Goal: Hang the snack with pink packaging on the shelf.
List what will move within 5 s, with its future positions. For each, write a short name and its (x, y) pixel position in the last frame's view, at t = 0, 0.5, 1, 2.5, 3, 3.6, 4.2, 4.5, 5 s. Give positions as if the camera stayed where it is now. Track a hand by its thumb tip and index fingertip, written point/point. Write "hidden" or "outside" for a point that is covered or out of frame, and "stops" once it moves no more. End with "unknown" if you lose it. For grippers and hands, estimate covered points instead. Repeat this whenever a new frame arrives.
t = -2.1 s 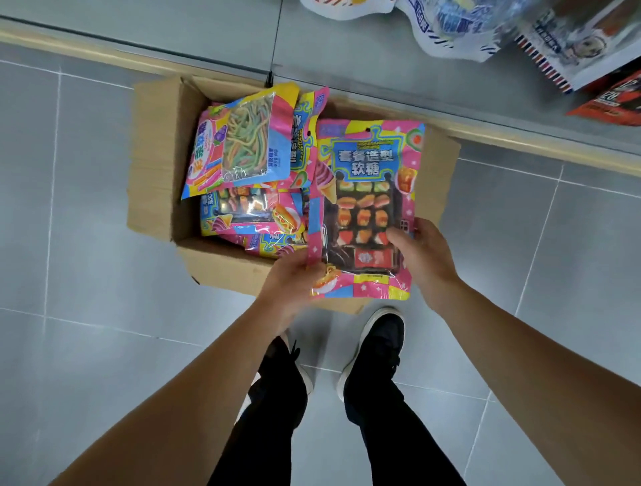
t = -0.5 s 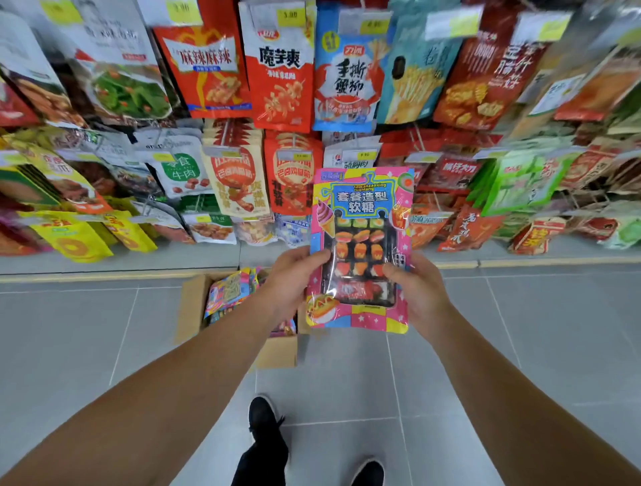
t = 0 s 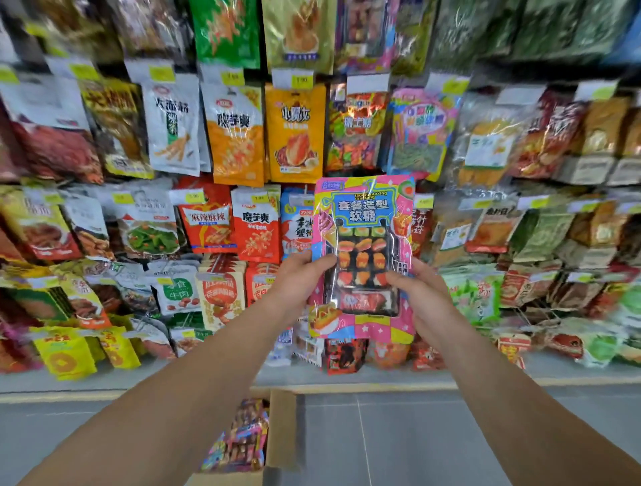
pink sushi gummy pack: (363, 259) (378, 116) (359, 40) outside outside outside outside outside outside
left hand: (338, 256)/(337, 265) (353, 124)/(342, 137) (342, 35)/(345, 35) outside outside (353, 9)/outside (350, 27)/outside (342, 33)/outside (317, 132)/(312, 111)
right hand: (379, 272)/(385, 260) (392, 153)/(395, 140) (387, 52)/(399, 36) outside outside (382, 17)/outside (374, 27)/outside (370, 45)/(389, 1) (337, 160)/(349, 126)

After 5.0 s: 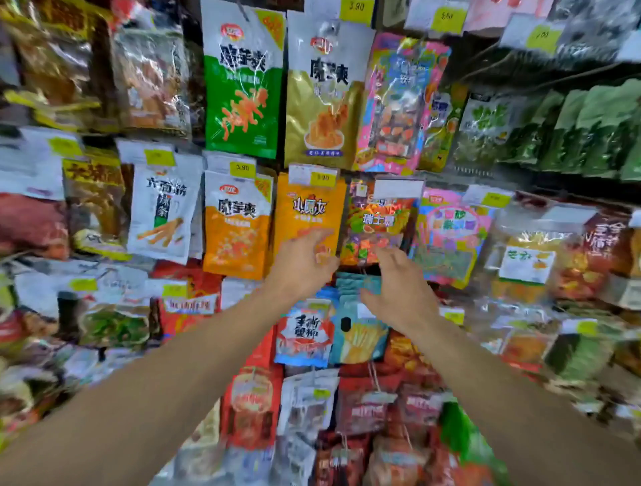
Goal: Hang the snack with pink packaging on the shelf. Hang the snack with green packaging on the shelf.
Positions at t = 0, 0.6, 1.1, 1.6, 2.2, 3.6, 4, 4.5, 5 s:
left hand: (337, 259)/(332, 230) outside/(205, 480) outside outside outside outside outside outside outside
right hand: (358, 291)/(374, 249) outside/(252, 485) outside outside outside outside outside outside outside

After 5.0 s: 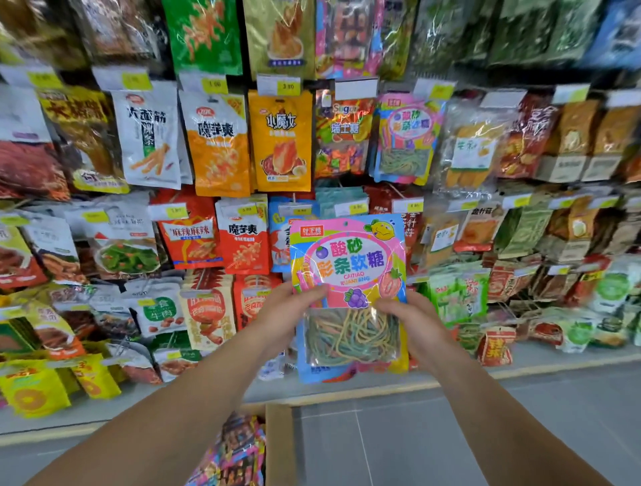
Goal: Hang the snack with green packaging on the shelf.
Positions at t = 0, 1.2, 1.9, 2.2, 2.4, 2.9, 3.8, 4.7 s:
green sour strip candy pack: (350, 296) (396, 170) (414, 150) (408, 153) (407, 154) (404, 155) (400, 147) (412, 144)
left hand: (327, 289)/(331, 287) (397, 140)/(397, 141) (420, 111)/(421, 122) (414, 109)/(412, 121) (412, 111)/(411, 121) (404, 123)/(401, 137) (390, 155)/(383, 160) (378, 203)/(368, 196)
right hand: (371, 302)/(371, 297) (448, 107)/(458, 94) (464, 68)/(463, 68) (464, 73)/(463, 67) (470, 77)/(462, 73) (435, 147)/(443, 130) (421, 160)/(438, 128) (404, 210)/(412, 190)

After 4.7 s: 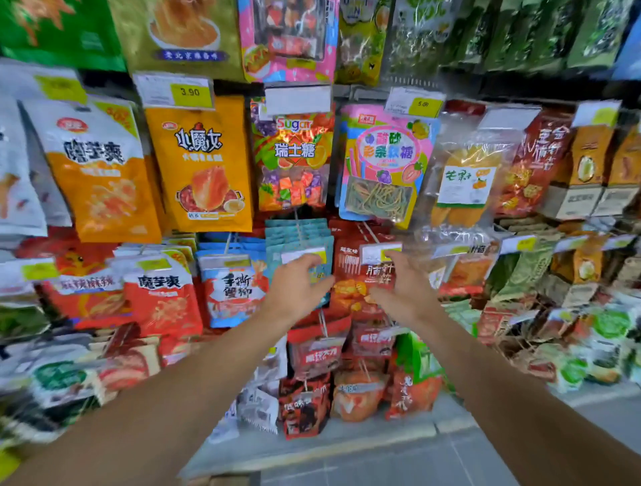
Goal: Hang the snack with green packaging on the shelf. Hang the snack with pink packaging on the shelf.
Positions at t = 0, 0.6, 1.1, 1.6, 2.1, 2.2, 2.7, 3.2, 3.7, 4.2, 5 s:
left hand: (331, 276)/(319, 260) outside outside outside outside outside outside outside outside outside (179, 480)/(194, 442)
right hand: (368, 289)/(382, 254) outside/(220, 482) outside outside outside outside outside outside outside outside (276, 461)/(267, 450)

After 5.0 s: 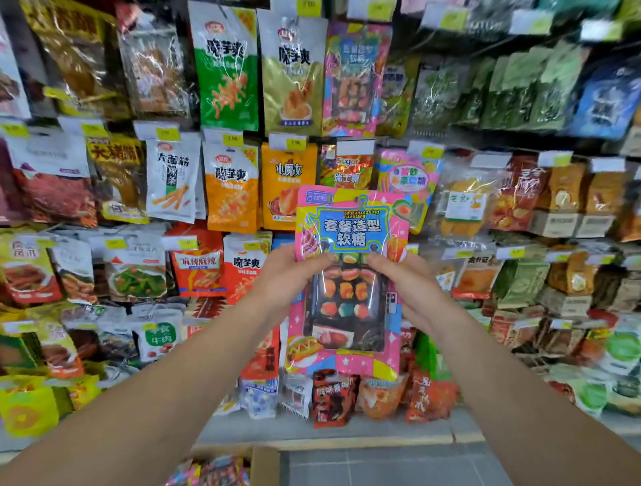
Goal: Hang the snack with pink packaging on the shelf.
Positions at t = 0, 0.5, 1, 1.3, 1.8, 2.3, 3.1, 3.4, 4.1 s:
pink sushi gummy pack: (349, 283) (373, 186) (345, 124) (341, 114) (359, 91) (362, 85) (358, 87) (357, 88) (355, 78)
left hand: (335, 256)/(335, 253) (371, 154)/(359, 159) (339, 97)/(333, 97) (339, 83)/(335, 84) (360, 57)/(353, 60) (357, 51)/(354, 53) (341, 95)/(335, 69) (342, 109)/(337, 75) (334, 116)/(326, 92)
right hand: (363, 257)/(361, 251) (388, 164)/(387, 163) (386, 68)/(392, 68) (378, 28)/(395, 5) outside outside (372, 106)/(381, 71) (370, 109)/(380, 74) (362, 123)/(381, 93)

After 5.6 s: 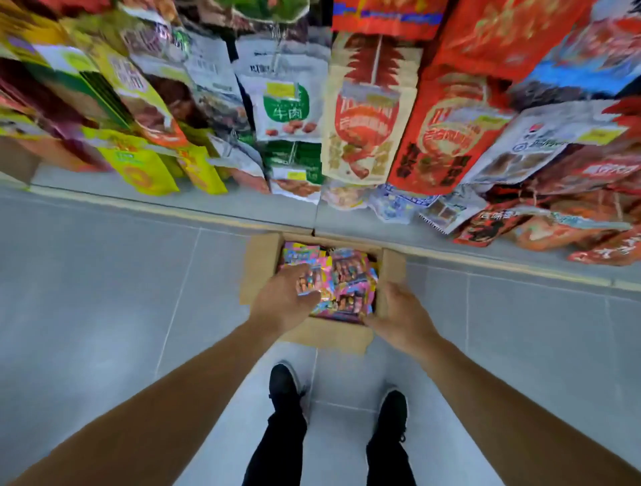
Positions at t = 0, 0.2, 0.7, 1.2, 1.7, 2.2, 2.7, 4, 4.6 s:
pink sushi gummy pack: (311, 280) (311, 280) (311, 280) (299, 282) (323, 281) (346, 277) (413, 311) hidden hidden
left hand: (317, 293)/(308, 263) (293, 301)/(286, 284) (295, 309)/(296, 305) (300, 301)/(302, 308) (316, 300)/(319, 294) (329, 295)/(333, 292) (370, 300)/(377, 295) unknown
right hand: (365, 318)/(374, 295) (338, 318)/(344, 300) (322, 303)/(332, 293) (316, 293)/(317, 294) (353, 292)/(351, 292) (362, 293)/(359, 287) (428, 310)/(426, 300) unknown

